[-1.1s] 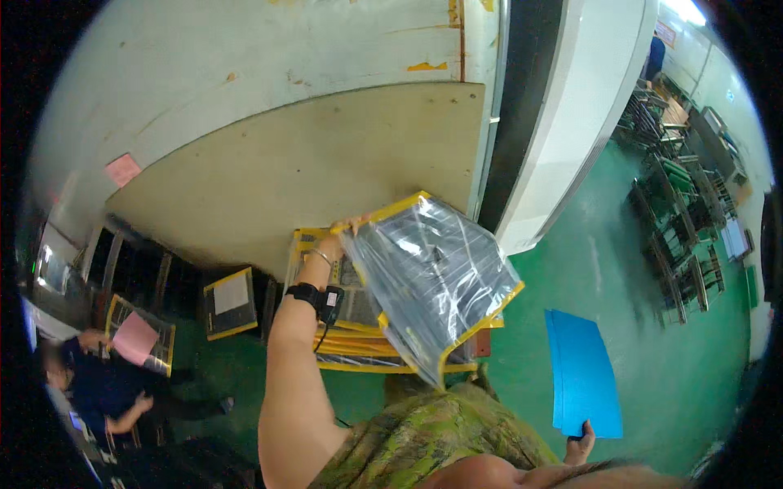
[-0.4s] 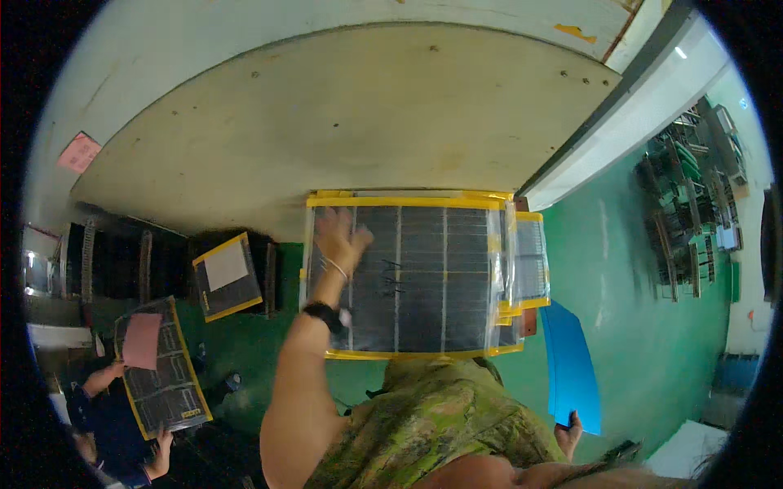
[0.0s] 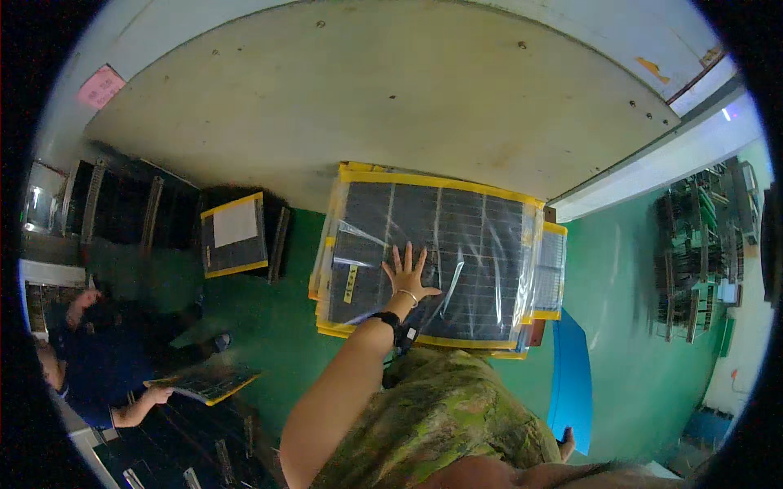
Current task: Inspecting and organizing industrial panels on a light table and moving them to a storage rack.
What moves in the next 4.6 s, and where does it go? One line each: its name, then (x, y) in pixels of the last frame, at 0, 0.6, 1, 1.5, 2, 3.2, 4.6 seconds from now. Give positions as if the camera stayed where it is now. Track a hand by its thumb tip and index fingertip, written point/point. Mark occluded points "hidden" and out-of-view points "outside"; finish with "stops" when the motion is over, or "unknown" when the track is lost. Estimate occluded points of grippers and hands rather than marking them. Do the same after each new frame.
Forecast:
bunch of blue panels: (571, 379) (610, 351) (660, 325) (695, 245) (695, 164) hidden hidden
left hand: (438, 292)/(424, 248) (501, 328)/(501, 295) (489, 323)/(474, 300) (531, 285)/(517, 270) (583, 244)/(569, 234) (642, 290)/(633, 293) (581, 403)/(576, 401)
right hand: (571, 426)/(564, 426) (606, 401)/(602, 398) (653, 373)/(651, 367) (691, 292)/(688, 287) (699, 204)/(695, 200) (651, 164)/(645, 160) unknown

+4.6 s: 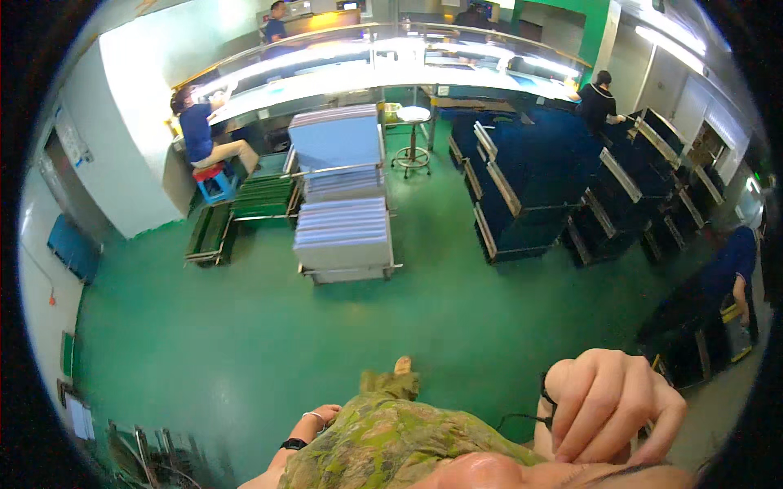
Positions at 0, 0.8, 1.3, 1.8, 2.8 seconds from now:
left hand: (339, 415)/(343, 414) (396, 262)/(394, 268) (409, 189)/(405, 195) (409, 157)/(410, 161) (404, 148)/(406, 153)
right hand: outside/(632, 479) (513, 52)/(508, 44) (464, 40)/(457, 45) (441, 93)/(442, 96) (411, 98)/(410, 94)

